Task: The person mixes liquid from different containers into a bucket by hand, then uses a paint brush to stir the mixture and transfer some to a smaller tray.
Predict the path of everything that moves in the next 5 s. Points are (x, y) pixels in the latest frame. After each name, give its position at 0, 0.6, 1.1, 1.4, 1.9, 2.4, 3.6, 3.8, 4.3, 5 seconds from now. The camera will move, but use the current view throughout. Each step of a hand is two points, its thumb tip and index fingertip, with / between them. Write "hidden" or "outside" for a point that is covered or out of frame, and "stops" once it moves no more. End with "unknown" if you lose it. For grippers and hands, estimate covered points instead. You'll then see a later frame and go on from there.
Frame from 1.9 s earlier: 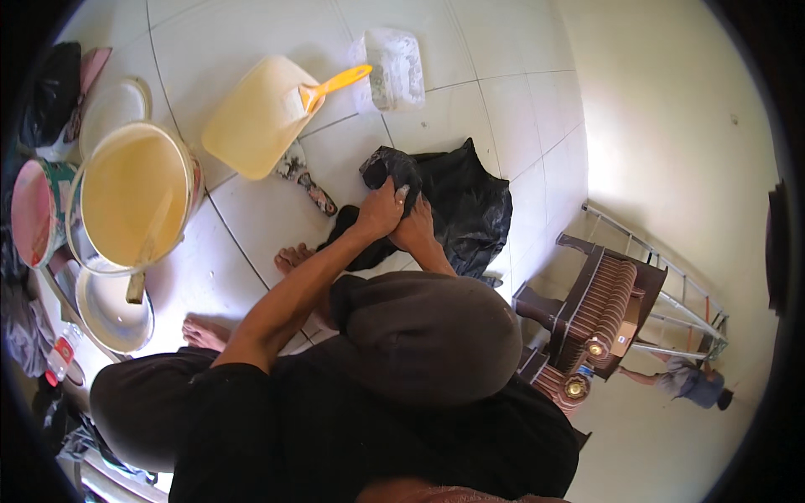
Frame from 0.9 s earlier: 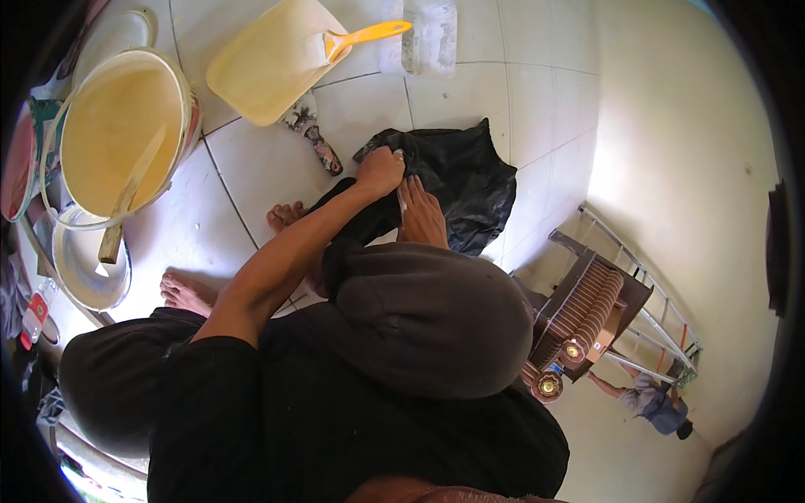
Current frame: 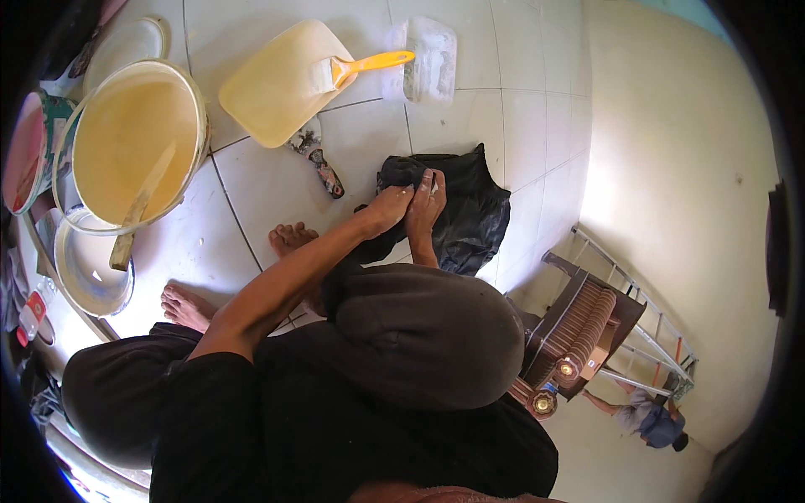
black cloth: (447, 207) (445, 203) (445, 210) (426, 194) (440, 201) (444, 200) (442, 201) (440, 203) (438, 205) (446, 209)
left hand: (410, 189)/(412, 201) (407, 183)/(404, 184) (425, 203)/(417, 196) (410, 181)/(398, 186) (405, 193)/(395, 189) (409, 184)/(394, 191) (406, 177)/(393, 170) (406, 182)/(391, 176) (393, 189)/(385, 168) (376, 164)/(367, 165)
right hand: (427, 172)/(424, 171) (430, 183)/(418, 177) (445, 176)/(453, 165) (458, 175)/(442, 170) (419, 165)/(411, 164) (423, 174)/(412, 174) (397, 200)/(396, 174) (380, 217)/(385, 190) (375, 232)/(385, 213) (359, 202)/(363, 190)

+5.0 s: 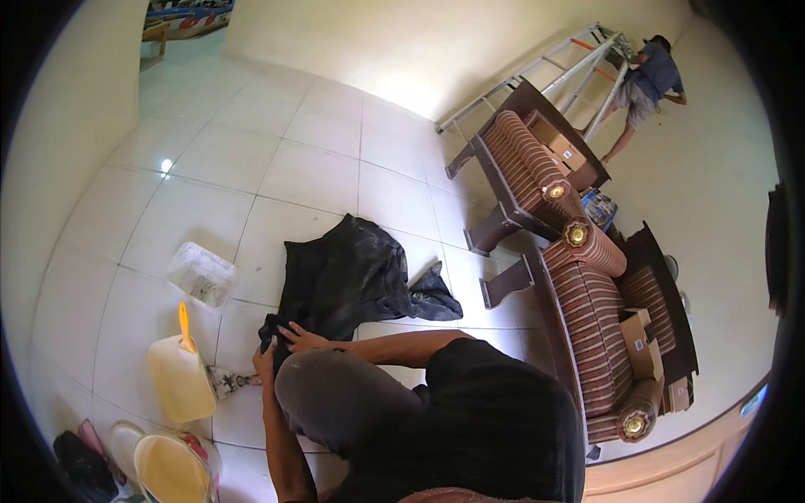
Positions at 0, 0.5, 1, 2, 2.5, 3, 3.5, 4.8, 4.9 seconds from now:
yellow paint tray: (181, 379) (181, 379) (181, 379) (181, 379) (181, 379) (181, 379) (185, 380) (187, 363) (180, 361)
paint brush with yellow handle: (185, 333) (185, 333) (185, 333) (185, 333) (185, 333) (185, 333) (190, 331) (173, 318) (164, 313)
left hand: (272, 336)/(274, 340) (274, 327)/(288, 329) (280, 319)/(300, 318) (213, 340)/(188, 334) (153, 367)/(132, 373) (136, 353)/(140, 371) (150, 365)/(156, 370) (158, 367)/(172, 360) (150, 369)/(165, 361)
right hand: (296, 360)/(291, 352) (275, 319)/(271, 311) (285, 301)/(290, 297) (255, 321)/(270, 300) (226, 370)/(222, 362) (222, 367)/(219, 361) (204, 359)/(205, 359) (185, 345)/(179, 333) (177, 343)/(171, 331)

